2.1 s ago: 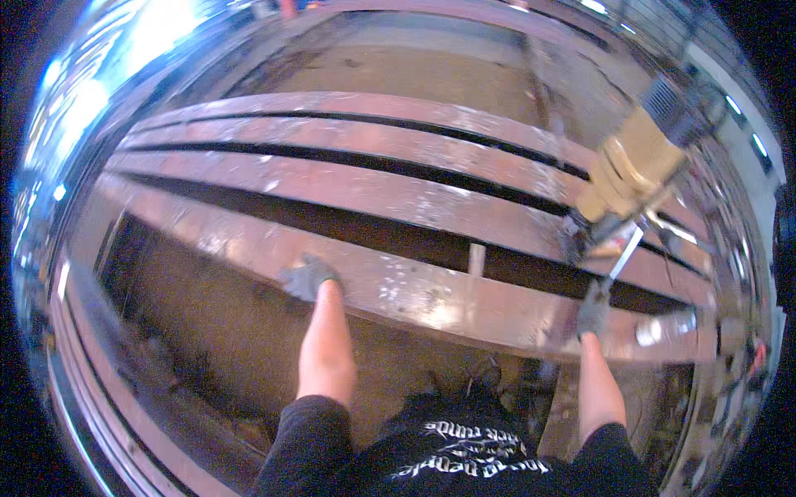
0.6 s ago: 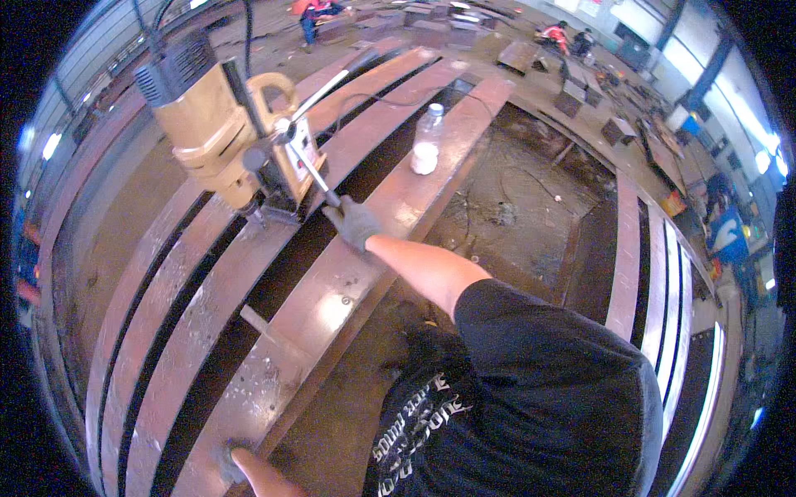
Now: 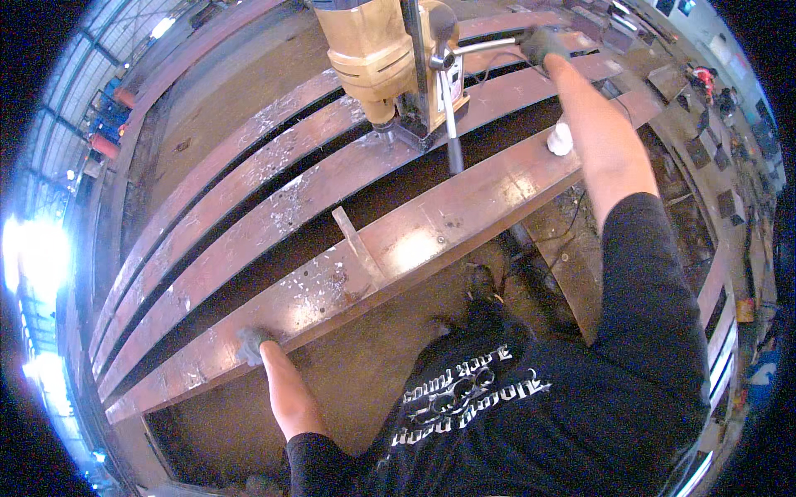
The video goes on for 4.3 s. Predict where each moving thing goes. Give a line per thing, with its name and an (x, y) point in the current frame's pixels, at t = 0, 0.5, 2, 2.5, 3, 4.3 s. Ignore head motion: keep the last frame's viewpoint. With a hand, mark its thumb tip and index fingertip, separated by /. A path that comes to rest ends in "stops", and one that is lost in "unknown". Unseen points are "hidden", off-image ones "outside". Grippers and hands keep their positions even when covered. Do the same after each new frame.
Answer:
plastic bottle of white coolant: (561, 137) (561, 137) (560, 131) (505, 196) (441, 254) (434, 263)
three-spoke feed handle of yellow magnetic drill: (442, 58) (452, 61) (464, 49) (467, 48) (462, 58) (447, 65)
left hand: (239, 329)/(240, 354) (218, 197)/(189, 199) (420, 67)/(403, 57) (463, 64)/(444, 46) (486, 73)/(463, 52) (424, 45)/(424, 42)
right hand: (521, 42)/(527, 36) outside (544, 146)/(562, 131) (502, 208)/(495, 203) (437, 266)/(437, 261) (415, 270)/(406, 271)

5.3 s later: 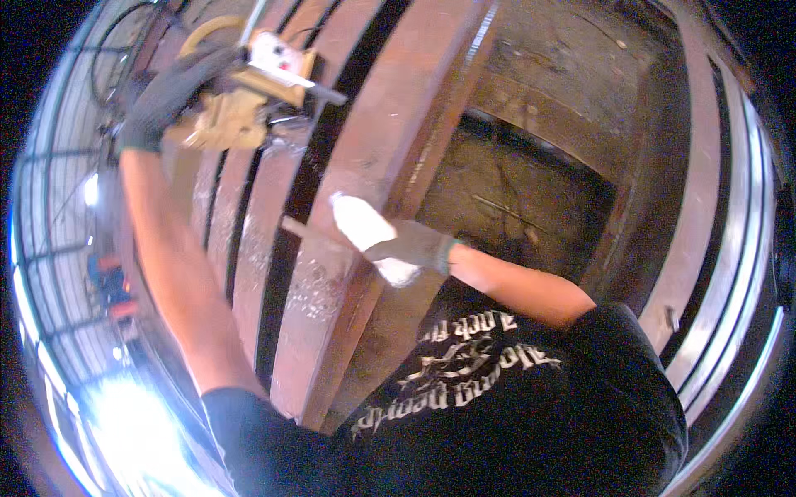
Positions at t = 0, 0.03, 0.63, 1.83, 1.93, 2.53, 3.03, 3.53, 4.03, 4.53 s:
plastic bottle of white coolant: (373, 237) (370, 240) (370, 241) (375, 214) (370, 211) (369, 194) (368, 188) stops
three-spoke feed handle of yellow magnetic drill: (240, 56) (236, 62) (236, 74) (202, 124) (199, 126) (204, 127) stops
left hand: (228, 59)/(236, 62) (226, 60)/(234, 65) (216, 70)/(228, 67) (192, 185)/(182, 192) (190, 189)/(181, 197) (196, 173)/(191, 188) (197, 176)/(196, 195) (193, 182)/(190, 198) (194, 176)/(192, 195) (201, 179)/(204, 201)
right hand: (368, 253)/(376, 250) (367, 256)/(375, 251) (366, 259)/(376, 257) (368, 229)/(380, 225) (362, 225)/(375, 222) (366, 202)/(375, 202) (363, 195)/(370, 196) stops

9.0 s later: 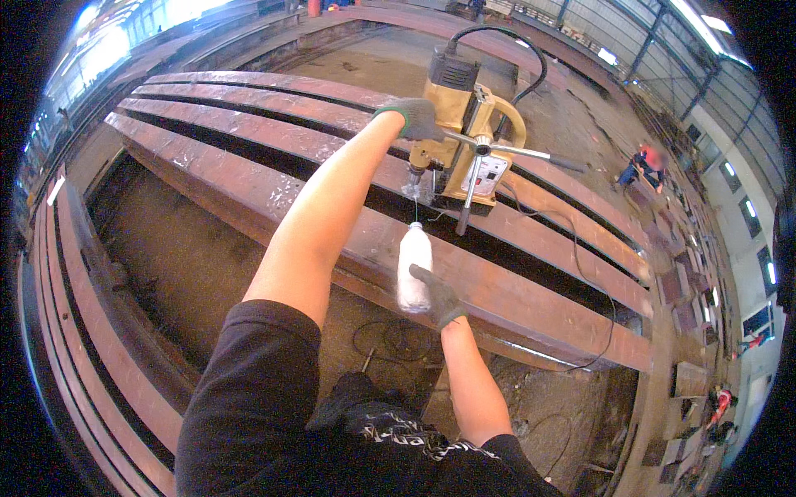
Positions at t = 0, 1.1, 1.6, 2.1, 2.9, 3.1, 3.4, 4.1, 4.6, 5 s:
left hand: (442, 141)/(418, 135) (434, 140)/(413, 134) (438, 140)/(415, 137) (436, 142)/(414, 136) (438, 144)/(419, 137) (433, 141)/(417, 135) (419, 138)/(411, 127) (423, 142)/(410, 135) (421, 144)/(410, 131) (486, 133)/(476, 122)
right hand: (413, 267)/(407, 268) (412, 268)/(407, 268) (414, 268)/(408, 268) (412, 267)/(407, 268) (413, 269)/(408, 269) (408, 269)/(403, 270) (397, 269)/(392, 273) (400, 267)/(393, 273) (406, 264)/(402, 260) (415, 259)/(412, 253)

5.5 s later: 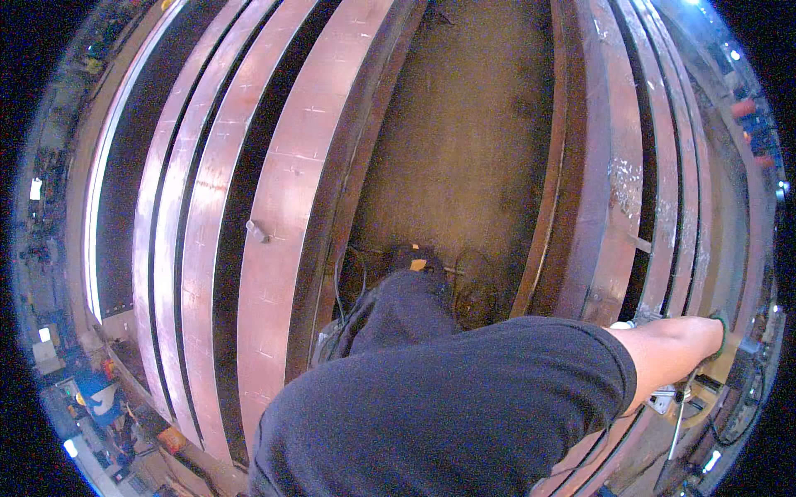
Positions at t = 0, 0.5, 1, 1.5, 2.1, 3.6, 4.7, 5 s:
plastic bottle of white coolant: hidden hidden (605, 360) (602, 372) (604, 375) (608, 375) (580, 451) (550, 463)
left hand: (712, 370)/(717, 353) (688, 379)/(695, 358) (682, 349)/(693, 327) (683, 346)/(686, 326) stops
right hand: (594, 338)/(592, 327) (596, 354)/(596, 340) (592, 351)/(585, 336) (587, 356)/(582, 342) (590, 356)/(585, 343) (592, 357)/(586, 340) (569, 424)/(566, 440) (547, 438)/(542, 458)

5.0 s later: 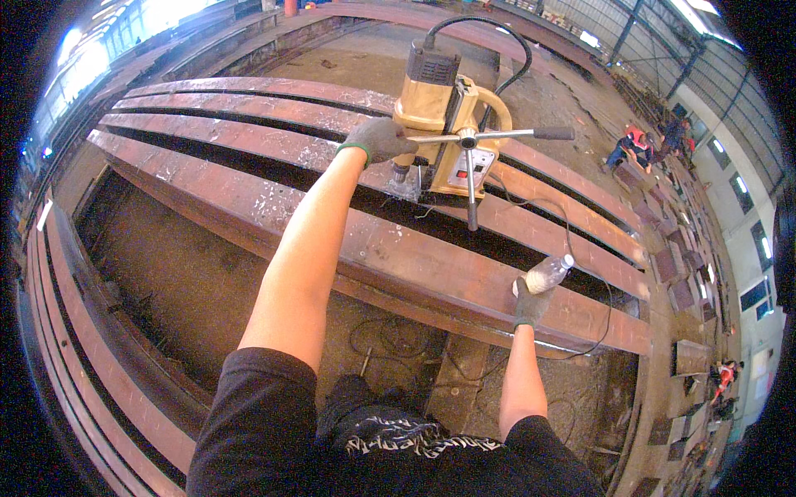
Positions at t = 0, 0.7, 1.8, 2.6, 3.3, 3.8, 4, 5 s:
left hand: (415, 146)/(396, 143) (415, 146)/(396, 142) (412, 155)/(396, 152) (417, 147)/(399, 142) (420, 157)/(396, 158) (400, 148)/(394, 160) (326, 151)/(330, 157) (316, 221)/(311, 226)
right hand: (521, 276)/(547, 274) (502, 232)/(513, 228) (537, 134)/(537, 127) (539, 138)/(546, 131) (535, 127)/(539, 121) (529, 126)/(538, 120) (529, 169)/(541, 168) (447, 173)/(461, 169)

